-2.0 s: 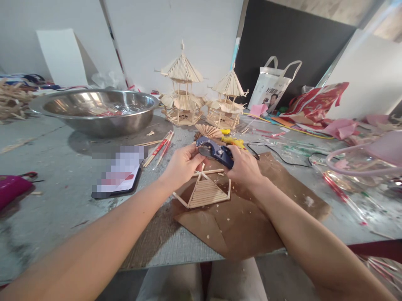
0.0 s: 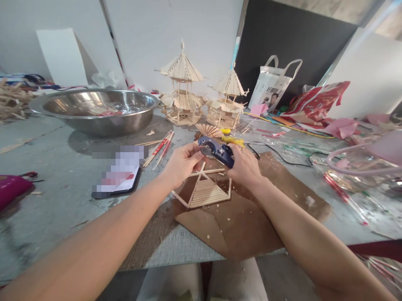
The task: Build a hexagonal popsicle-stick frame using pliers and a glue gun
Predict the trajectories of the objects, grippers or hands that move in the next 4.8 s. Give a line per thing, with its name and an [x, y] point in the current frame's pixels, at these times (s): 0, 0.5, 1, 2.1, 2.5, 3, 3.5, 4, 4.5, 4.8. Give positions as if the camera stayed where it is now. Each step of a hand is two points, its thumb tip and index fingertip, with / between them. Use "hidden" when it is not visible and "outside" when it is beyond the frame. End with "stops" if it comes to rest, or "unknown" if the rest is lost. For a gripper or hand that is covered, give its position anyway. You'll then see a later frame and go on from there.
short wooden stick piece: [202, 148] [203, 149] [203, 150] [213, 167] [204, 150] stops
left hand: [209, 153]/[206, 157] [208, 155]/[206, 159] [209, 155]/[204, 157] [213, 171]/[218, 172] [208, 155]/[206, 162] stops
right hand: [228, 165]/[228, 147] [229, 165]/[227, 148] [231, 160]/[230, 148] [220, 169]/[218, 162] [229, 162]/[229, 144] [229, 164]/[228, 146] stops

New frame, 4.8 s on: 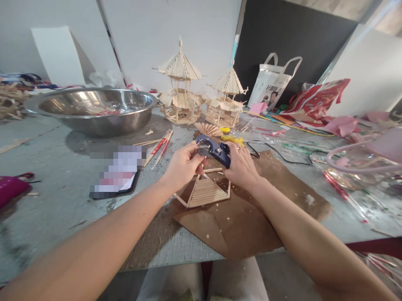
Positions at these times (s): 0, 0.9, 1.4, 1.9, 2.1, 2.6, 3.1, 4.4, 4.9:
right hand: [226, 165]/[224, 145] [229, 164]/[227, 151] [227, 165]/[227, 151] [229, 162]/[229, 147] [229, 162]/[228, 149] [230, 162]/[228, 151] [229, 163]/[229, 152] [228, 164]/[227, 146] [228, 165]/[225, 149]

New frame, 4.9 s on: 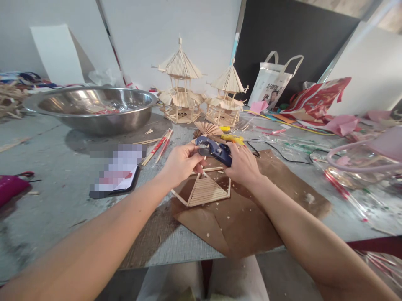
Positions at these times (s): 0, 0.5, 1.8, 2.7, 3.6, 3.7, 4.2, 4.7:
blue cutting pliers: [217, 150] [217, 150] [217, 151] [219, 151] [218, 151] [218, 152] [264, 136] [272, 151]
short wooden stick piece: [201, 147] hidden hidden hidden hidden hidden [205, 154] [203, 161]
left hand: [206, 155]/[204, 160] [206, 156]/[204, 161] [207, 156]/[204, 159] [209, 157]/[204, 163] [208, 156]/[204, 160] [208, 156]/[204, 161] [208, 159]/[203, 163] [206, 165]/[202, 168]
right hand: [228, 164]/[225, 148] [227, 162]/[226, 149] [229, 161]/[228, 150] [228, 162]/[226, 148] [228, 164]/[227, 155] [227, 162]/[226, 152] [255, 143]/[271, 136] [263, 154]/[283, 151]

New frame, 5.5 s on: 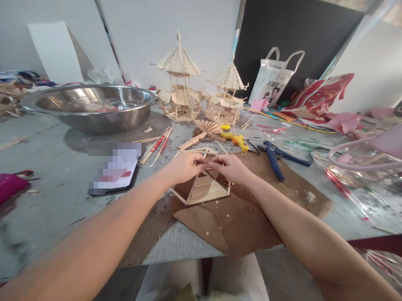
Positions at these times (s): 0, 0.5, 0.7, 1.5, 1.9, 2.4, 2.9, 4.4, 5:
yellow hot glue gun: [235, 139] [235, 139] [235, 139] [235, 139] [235, 139] [235, 139] [234, 138] [239, 137] [230, 150]
short wooden stick piece: [208, 164] [205, 168] [205, 172] [205, 172] [205, 173] hidden hidden [195, 146] [192, 146]
left hand: [208, 167]/[206, 170] [203, 174]/[200, 177] [201, 175]/[201, 178] [200, 176]/[200, 181] [205, 172]/[195, 181] [205, 174]/[196, 181] [205, 175]/[202, 177] [199, 150]/[196, 152] [194, 144]/[190, 148]
right hand: [210, 166]/[209, 169] [211, 169]/[209, 171] [209, 174]/[206, 175] [214, 176]/[207, 179] [215, 176]/[207, 179] [221, 165]/[215, 165] [243, 144]/[241, 143] [230, 149]/[232, 148] [220, 162]/[220, 154]

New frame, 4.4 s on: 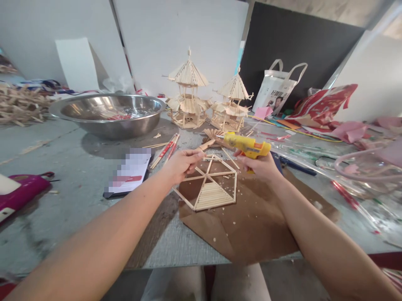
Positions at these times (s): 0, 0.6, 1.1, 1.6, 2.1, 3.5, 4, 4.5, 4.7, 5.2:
yellow hot glue gun: [247, 145] [239, 158] [238, 158] [238, 158] [238, 159] [244, 153] [245, 151] [250, 148] stops
short wooden stick piece: [203, 152] [201, 152] [201, 151] [202, 150] [202, 151] [207, 156] [210, 164] [210, 177] stops
left hand: [207, 156]/[204, 158] [203, 150]/[199, 155] [204, 150]/[200, 155] [204, 150]/[200, 155] [205, 150]/[200, 154] [211, 160]/[207, 165] [213, 167]/[209, 171] [211, 178]/[208, 179] [209, 179]/[208, 180] [212, 182]/[207, 182]
right hand: [237, 156]/[239, 155] [227, 169]/[227, 161] [227, 168]/[227, 161] [227, 169]/[227, 162] [227, 170]/[227, 163] [234, 165]/[233, 160] [234, 161]/[239, 161] [239, 157]/[245, 158] stops

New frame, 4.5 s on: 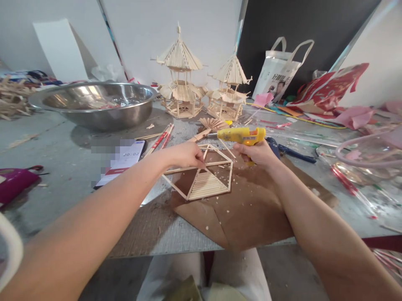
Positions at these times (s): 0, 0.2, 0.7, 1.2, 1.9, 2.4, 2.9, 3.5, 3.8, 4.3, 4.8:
yellow hot glue gun: [244, 135] [243, 136] [242, 136] [242, 137] [242, 137] [242, 137] [240, 138] [239, 137] [240, 135] [256, 131] [246, 134]
left hand: [204, 168]/[202, 170] [203, 170]/[201, 171] [205, 172]/[201, 173] [204, 170]/[201, 173] [204, 171]/[203, 172] [203, 171]/[203, 174] [204, 171]/[201, 173] [207, 148]/[203, 152] [208, 137]/[204, 143] [198, 143]/[193, 147] [190, 152]/[189, 155]
right hand: [232, 145]/[239, 147] [231, 146]/[239, 148] [232, 147]/[239, 148] [231, 148]/[239, 149] [230, 148]/[238, 149] [230, 148]/[237, 148] [230, 149]/[235, 148] [228, 147]/[234, 148] [229, 144]/[234, 146] [245, 137]/[249, 137] [241, 140]/[246, 140]

